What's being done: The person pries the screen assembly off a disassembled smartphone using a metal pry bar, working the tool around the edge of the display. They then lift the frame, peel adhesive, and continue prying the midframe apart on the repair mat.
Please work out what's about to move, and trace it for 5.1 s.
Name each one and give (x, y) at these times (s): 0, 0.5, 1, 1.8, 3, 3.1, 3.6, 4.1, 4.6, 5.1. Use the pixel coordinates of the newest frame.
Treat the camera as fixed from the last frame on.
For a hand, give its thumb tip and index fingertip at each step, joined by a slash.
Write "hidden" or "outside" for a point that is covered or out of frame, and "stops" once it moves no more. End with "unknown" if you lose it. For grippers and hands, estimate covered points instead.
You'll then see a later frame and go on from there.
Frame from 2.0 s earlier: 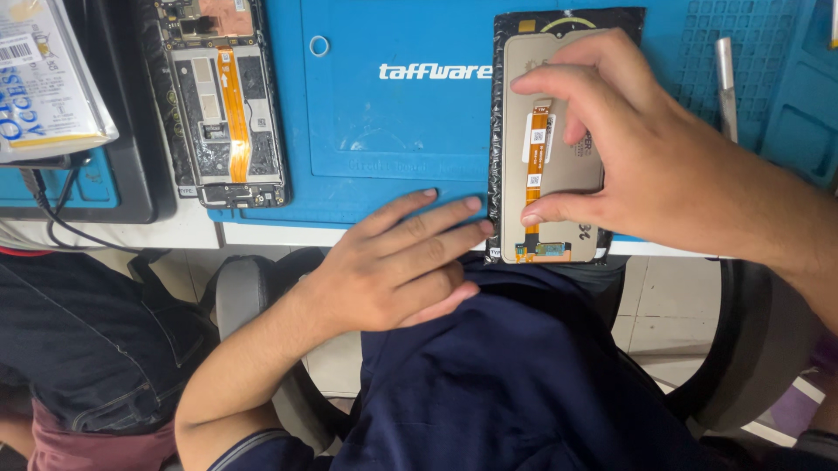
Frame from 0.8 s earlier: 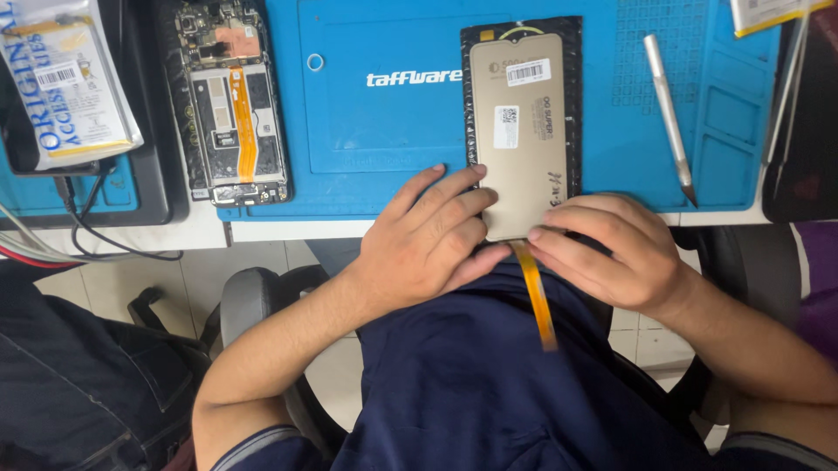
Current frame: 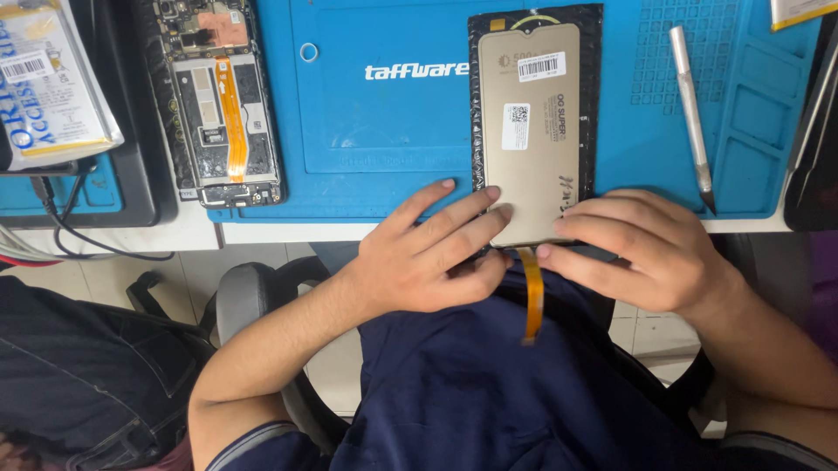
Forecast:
left hand: (501, 251)/(488, 257) (493, 275)/(436, 262) (515, 247)/(493, 209) (523, 237)/(503, 205) (522, 236)/(515, 190) (522, 234)/(514, 188) (522, 236)/(514, 189) (522, 233)/(514, 186) (520, 234)/(515, 187) (511, 235)/(523, 200)
right hand: (556, 263)/(549, 254) (549, 257)/(548, 257) (539, 247)/(544, 224) (544, 239)/(549, 221) (543, 236)/(546, 218) (543, 235)/(546, 217) (541, 239)/(549, 215) (548, 246)/(560, 214) (547, 247)/(539, 229) (545, 241)/(537, 229)

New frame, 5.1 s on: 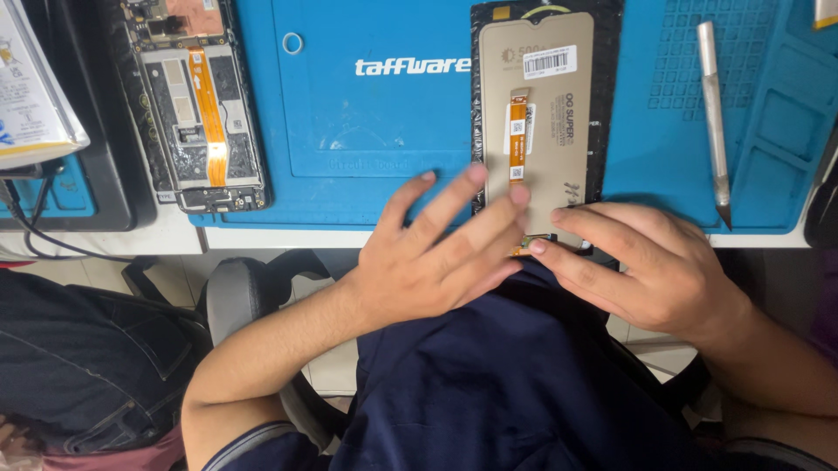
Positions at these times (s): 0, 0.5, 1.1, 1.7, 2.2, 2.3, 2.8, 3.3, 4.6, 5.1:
replacement screen with orange flex cable: (536, 131) (532, 132) (516, 136) (506, 140) (502, 141) (502, 141) (502, 141) (502, 141) (578, 33) outside
black bubble-wrap sleeve with white edge: (543, 123) (543, 123) (543, 123) (515, 152) (508, 138) (508, 138) (508, 138) (508, 138) (567, 63) outside
silver craft knife: (715, 124) (715, 124) (715, 124) (715, 124) (715, 124) (715, 124) (757, 71) outside stops
left hand: (509, 251)/(523, 218) (492, 267)/(505, 251) (487, 276)/(508, 265) (476, 311)/(492, 283) (474, 378)/(480, 376) (441, 357)/(448, 353) (97, 60)/(72, 20) outside (280, 158)/(312, 115) (270, 155)/(257, 120)
right hand: (545, 257)/(537, 246) (554, 262)/(547, 247) (613, 273)/(621, 225) (643, 257)/(623, 257) (515, 358)/(500, 339) (602, 288)/(622, 274) (767, 156)/(823, 106) (502, 205)/(561, 119) (603, 165)/(608, 29) outside

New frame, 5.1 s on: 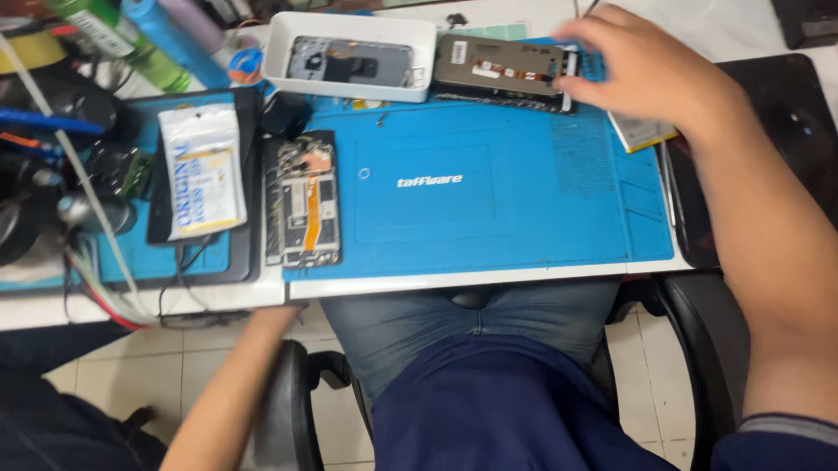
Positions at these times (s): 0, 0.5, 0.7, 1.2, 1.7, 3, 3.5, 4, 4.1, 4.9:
smartphone midframe with orange ribbon: (309, 203) (309, 203) (305, 190) (368, 181) (517, 179) (538, 198) (537, 193) (537, 190) stops
phone motherboard with copper patch: (306, 158) (306, 158) (304, 157) (378, 144) (530, 135) (549, 158) (552, 153) (552, 151) (553, 149) (544, 140)
phone battery with yellow edges: (642, 126) (642, 126) (635, 112) (668, 101) stops
left hand: (324, 243)/(318, 221) (360, 236)/(314, 193) (360, 223)/(295, 180) (380, 232)/(317, 158) (532, 215)/(494, 137) (527, 189)/(529, 155) (529, 186)/(531, 155) (532, 181)/(530, 145) (532, 181)/(531, 147) (529, 179)/(525, 142)
right hand: (565, 92)/(561, 34) (690, 130)/(703, 116) (630, 147)/(663, 107) (645, 128)/(668, 92) (546, 200)/(542, 149) (621, 174)/(649, 129) (561, 171)/(591, 127) (561, 175)/(595, 131) (561, 176)/(593, 129) (552, 165)/(557, 148)

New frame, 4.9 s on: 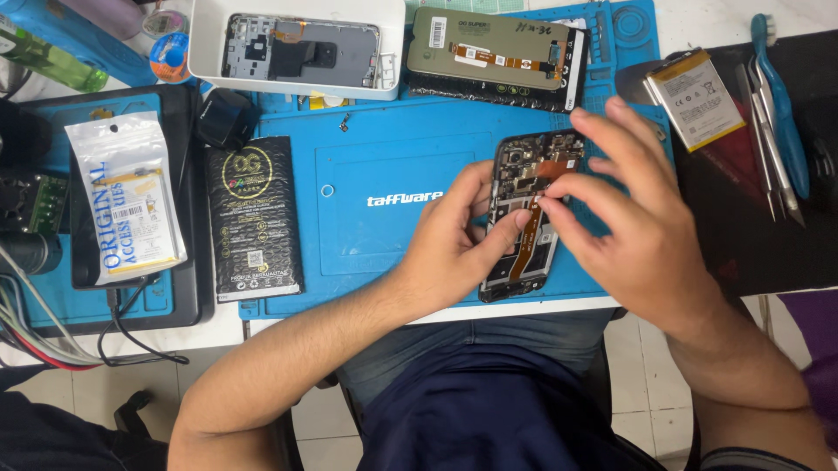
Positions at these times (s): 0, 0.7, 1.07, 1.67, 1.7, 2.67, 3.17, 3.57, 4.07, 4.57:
smartphone midframe with orange ribbon: (528, 216) (538, 224) (534, 218) (526, 225) (524, 225) (467, 242) (551, 260) (529, 266) (531, 302) (509, 312)
phone motherboard with copper patch: (541, 165) (557, 177) (555, 172) (575, 175) (580, 170) (357, 66) stops
long metal tweezers: (776, 135) (776, 135) (776, 135) (776, 135) (776, 135) (776, 135) (776, 135) (764, 122) outside (727, 301)
left hand: (521, 218)/(517, 168) (525, 230)/(526, 178) (524, 219)/(525, 169) (518, 215)/(520, 173) (518, 216)/(520, 174) (451, 233)/(434, 168) (478, 228)/(586, 174) (450, 227)/(510, 151) (448, 237)/(515, 205) (450, 235)/(485, 194)
right hand: (550, 202)/(557, 186) (573, 213)/(611, 167) (568, 207)/(609, 163) (611, 175)/(637, 156) (618, 170)/(645, 150) (416, 19)/(432, 9) (796, 170)/(798, 157) (752, 169)/(766, 146) (822, 166)/outside (691, 302)/(742, 272)

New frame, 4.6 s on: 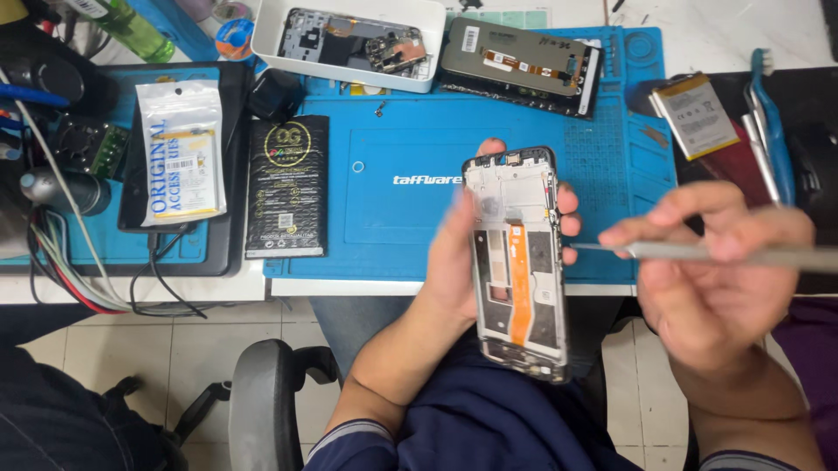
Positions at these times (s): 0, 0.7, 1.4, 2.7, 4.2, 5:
smartphone midframe with orange ribbon: (517, 262) (522, 268) (514, 264) (539, 236) (550, 240) (535, 234)
long metal tweezers: (714, 253) (670, 293) (672, 299) (697, 264) (691, 294) (676, 276)
left hand: (470, 187)/(504, 154) (492, 201)/(469, 178) (483, 214)/(448, 196) (500, 225)/(490, 203) (506, 231)/(492, 224) (494, 216)/(482, 195)
right hand: (681, 248)/(726, 223) (620, 285)/(656, 254) (619, 290)/(652, 259) (647, 257)/(679, 230) (638, 279)/(630, 254) (613, 258)/(665, 235)

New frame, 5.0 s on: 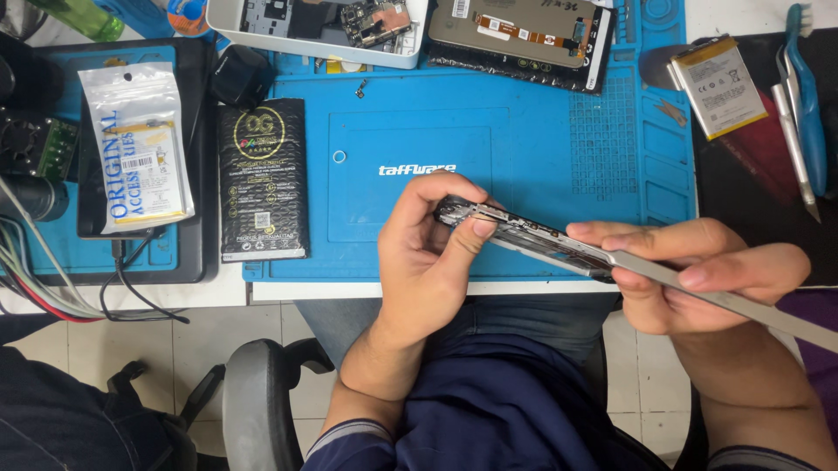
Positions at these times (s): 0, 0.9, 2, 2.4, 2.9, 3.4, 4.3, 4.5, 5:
smartphone midframe with orange ribbon: (537, 239) (532, 238) (533, 236) (535, 231) (536, 224) (606, 202) (634, 223) (633, 222) (628, 204)
long metal tweezers: (700, 290) (686, 295) (677, 264) (690, 234) (717, 208) (696, 323) (659, 350) (657, 350) (608, 330)
left hand: (490, 219)/(477, 195) (491, 225)/(477, 198) (496, 225)/(486, 202) (501, 220)/(491, 207) (501, 219)/(487, 195) (524, 229)/(498, 204) (537, 246)/(510, 222) (534, 245)/(507, 223) (527, 238)/(497, 218)
right hand: (626, 265)/(689, 242) (613, 278)/(652, 257) (611, 249)/(640, 230) (620, 231)/(658, 213) (657, 201)/(682, 186) (611, 289)/(660, 260) (591, 296)/(629, 281) (589, 292)/(626, 283) (563, 297)/(596, 299)

